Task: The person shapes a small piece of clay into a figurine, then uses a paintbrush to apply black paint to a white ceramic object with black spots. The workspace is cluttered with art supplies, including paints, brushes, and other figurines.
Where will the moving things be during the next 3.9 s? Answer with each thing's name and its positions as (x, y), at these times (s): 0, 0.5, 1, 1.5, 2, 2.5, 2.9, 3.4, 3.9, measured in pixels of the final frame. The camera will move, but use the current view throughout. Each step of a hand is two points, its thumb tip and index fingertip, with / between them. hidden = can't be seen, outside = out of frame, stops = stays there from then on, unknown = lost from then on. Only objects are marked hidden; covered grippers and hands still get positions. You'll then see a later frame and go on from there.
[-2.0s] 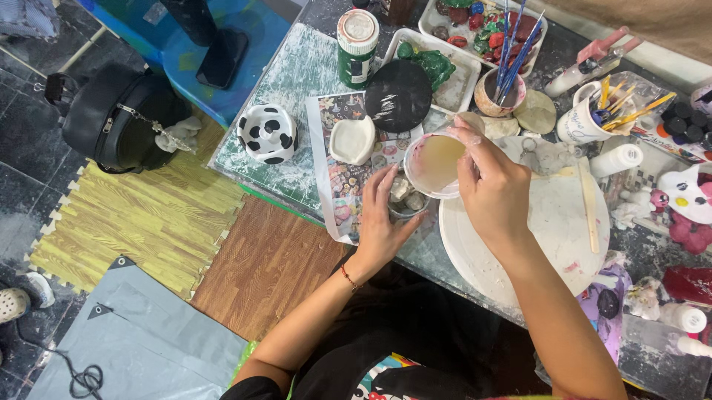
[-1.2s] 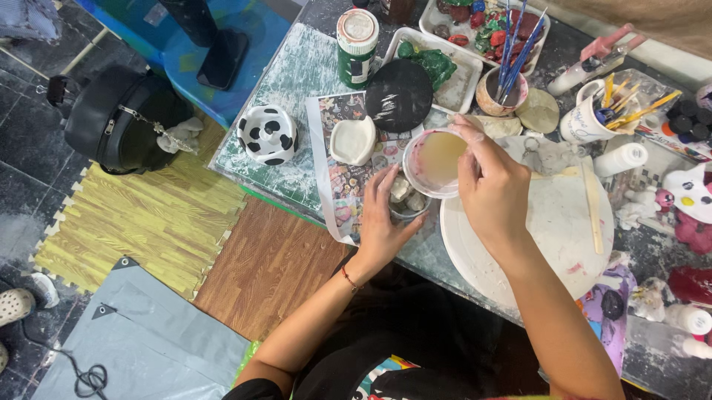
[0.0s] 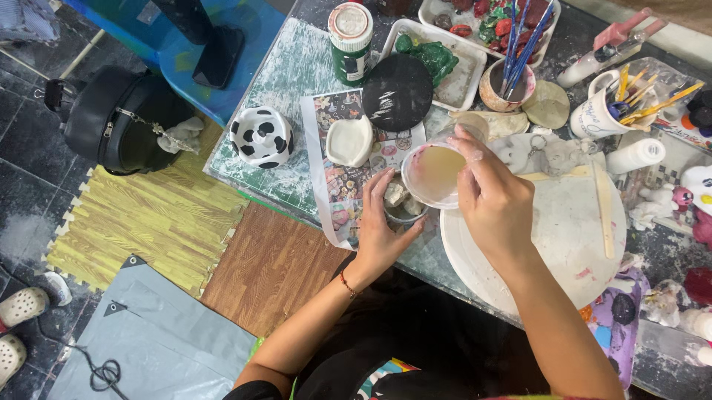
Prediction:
clear plastic cup with pink paint stains: (434, 174) (424, 166) (451, 148) (463, 127) stops
small metal tin of clay lumps: (404, 202) (404, 203) (400, 203) (380, 199) (311, 102) (301, 75) (294, 88) stops
left hand: (423, 221)/(389, 171) (424, 223)/(382, 166) (422, 225)/(388, 178) (399, 225)/(367, 172) (337, 121)/(279, 64) (323, 100)/(264, 29) (362, 148)/(364, 141) (521, 282)/(535, 212) (532, 238)/(562, 221)
right hand: (468, 161)/(457, 138) (457, 155)/(447, 130) (483, 135)/(474, 116) (489, 127)/(492, 111) (390, 109)/(386, 89) (342, 109)/(342, 93) (384, 170)/(388, 144) (550, 286)/(567, 209) (541, 246)/(584, 189)

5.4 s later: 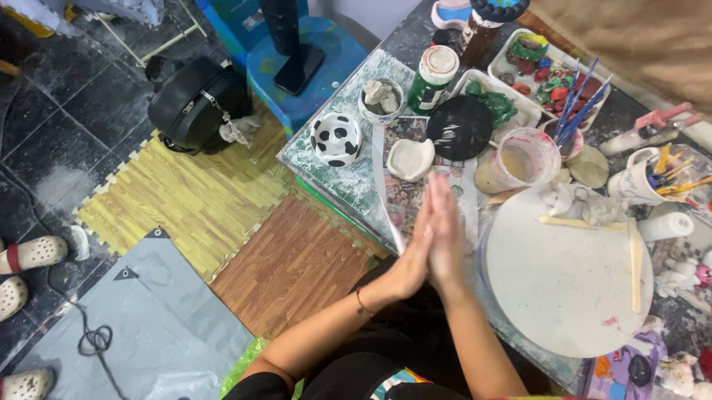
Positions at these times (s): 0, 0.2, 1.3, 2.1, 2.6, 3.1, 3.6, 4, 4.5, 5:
white paint bottle: (661, 228) (661, 228) (661, 228) (679, 247) (683, 329) (586, 353) (595, 339) (590, 320) (565, 295) (568, 287)
white round bottle cap: (681, 224) (681, 224) (681, 224) (699, 248) outside (619, 370) (622, 355) (617, 331) (576, 296) (581, 288)
left hand: (428, 227)/(427, 192) (453, 245)/(480, 215) (594, 246)/(606, 241) (631, 290)/(682, 259) (678, 350)/(708, 290) (573, 379)/(613, 373) (598, 374)/(614, 323) (598, 348)/(610, 309) (593, 317)/(603, 287) (594, 314)/(612, 268)
right hand: (445, 201)/(443, 173) (494, 197)/(474, 172) (595, 337)/(592, 325) (681, 251)/outside outside (608, 382)/(646, 373) (623, 367)/(664, 342) (631, 360)/(636, 318) (628, 141)/(635, 133) (592, 125)/(591, 131)

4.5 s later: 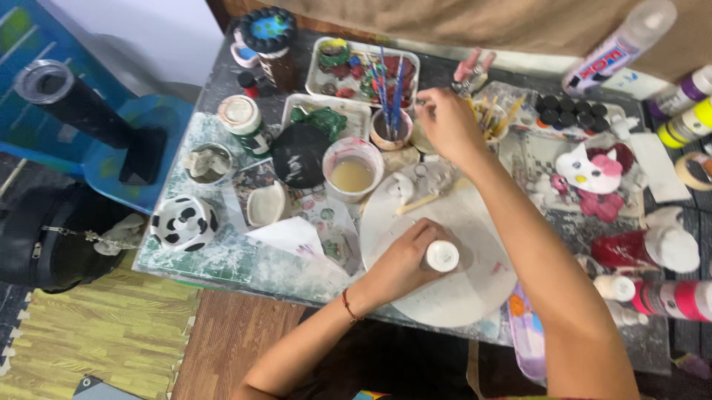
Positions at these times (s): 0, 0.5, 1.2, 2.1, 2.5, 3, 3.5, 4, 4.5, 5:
white paint bottle: (439, 258) (436, 251) (448, 242) stops
white round bottle cap: (443, 257) (440, 249) (458, 241) stops
thin blue paintbrush: hidden (409, 100) (531, 123) (708, 399) (709, 395) outside (671, 372) (631, 385) outside (585, 373)
crumpled paint-stained tissue: (585, 273) (585, 273) (585, 273) (585, 273) (603, 275) (627, 281) (639, 371) (594, 364) (528, 315) (523, 351)
left hand: (454, 273)/(448, 244) (448, 273)/(443, 225) (440, 299)/(426, 225) (556, 284)/(564, 259) (603, 263)/(610, 251) (621, 284)/(614, 275) outside/(670, 375) (613, 381)/(623, 372) (547, 340)/(558, 322) (535, 369)/(547, 355)
right hand: (416, 106)/(418, 96) (404, 95)/(408, 100) (534, 120)/(530, 120) outside outside outside (691, 399)/(687, 391) outside outside (611, 393)/(580, 375)

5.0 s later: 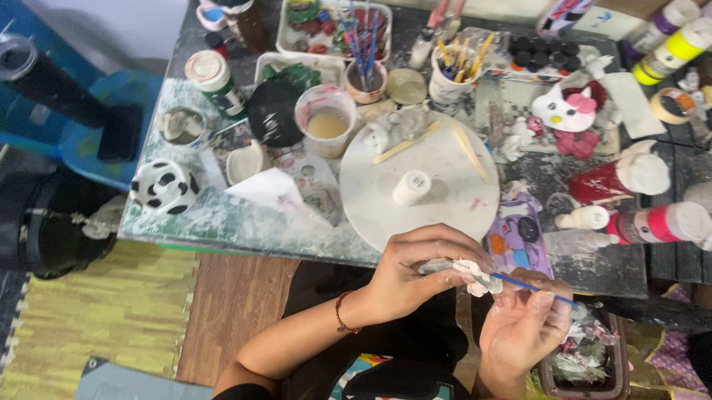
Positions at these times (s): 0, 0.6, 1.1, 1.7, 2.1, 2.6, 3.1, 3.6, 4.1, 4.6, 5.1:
white round bottle cap: (417, 182) (417, 182) (417, 182) (414, 184) (414, 190) (448, 216) stops
thin blue paintbrush: (525, 286) (503, 267) (511, 260) (455, 212) (419, 181) (448, 205) (479, 230) (444, 206) (488, 219) (419, 224) (303, 241)
crumpled paint-stained tissue: (471, 274) (425, 244) (352, 192) (325, 178) stops
left hand: (469, 278)/(479, 264) (415, 259)/(425, 229) (349, 195)/(342, 181) (397, 219)/(375, 172) (413, 211)/(399, 179) (410, 205)/(398, 176) (410, 204)/(397, 175) (408, 202)/(396, 172) (409, 203)/(394, 167) (335, 230)/(325, 204) (203, 199)/(91, 180)
right hand: (545, 299)/(522, 290) (536, 277)/(516, 281) (543, 273)/(525, 275) (419, 205)/(438, 182) (413, 209)/(414, 175) (464, 204)/(465, 196) (469, 223)/(464, 214) (435, 193)/(435, 195) (487, 208)/(481, 209) (412, 224)/(426, 223) (291, 241)/(307, 234)

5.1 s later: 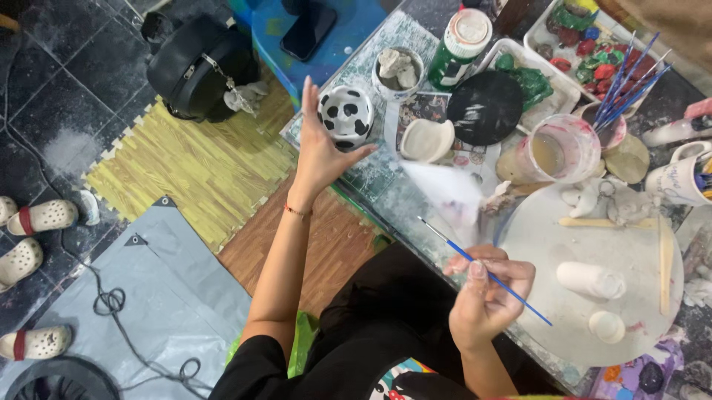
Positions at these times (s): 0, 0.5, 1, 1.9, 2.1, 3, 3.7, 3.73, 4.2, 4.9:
thin blue paintbrush: (485, 271) (487, 275) (571, 352) outside outside outside outside outside outside outside
white ceramic pot with black spots: (344, 118) (330, 116) (442, 207) (626, 333) (635, 349) (641, 373) stops
left hand: (375, 150)/(304, 79) (354, 140)/(281, 78) (444, 238)/(454, 178) (618, 319)/(672, 320) (626, 315)/(694, 344) (627, 366)/(692, 371) (632, 367)/(683, 355) (631, 366)/(680, 354) (634, 369)/(684, 358) (641, 369)/(685, 355)
right hand: (474, 264)/(491, 265) (477, 267)/(491, 268) (580, 359)/(576, 345) outside outside outside outside outside outside outside

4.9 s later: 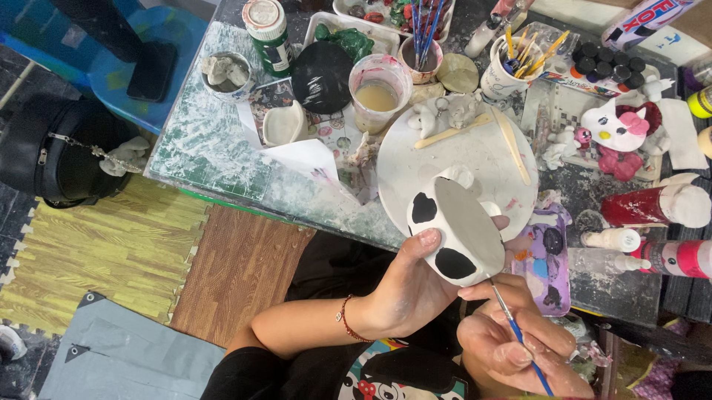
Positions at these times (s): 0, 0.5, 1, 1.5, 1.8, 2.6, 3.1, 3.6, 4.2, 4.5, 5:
thin blue paintbrush: (520, 336) (525, 335) (510, 332) (516, 336) (512, 332) (521, 338) (524, 338) (523, 340) (538, 338) stops
right hand: (528, 344)/(545, 330) (536, 348)/(546, 335) (510, 344)/(540, 324) (524, 343)/(542, 333) (510, 336)/(539, 324) (527, 351)/(544, 335) (534, 352)/(547, 334) (527, 340)/(541, 327) (540, 333)/(550, 323) (553, 337)/(557, 328) (544, 342)/(554, 331)

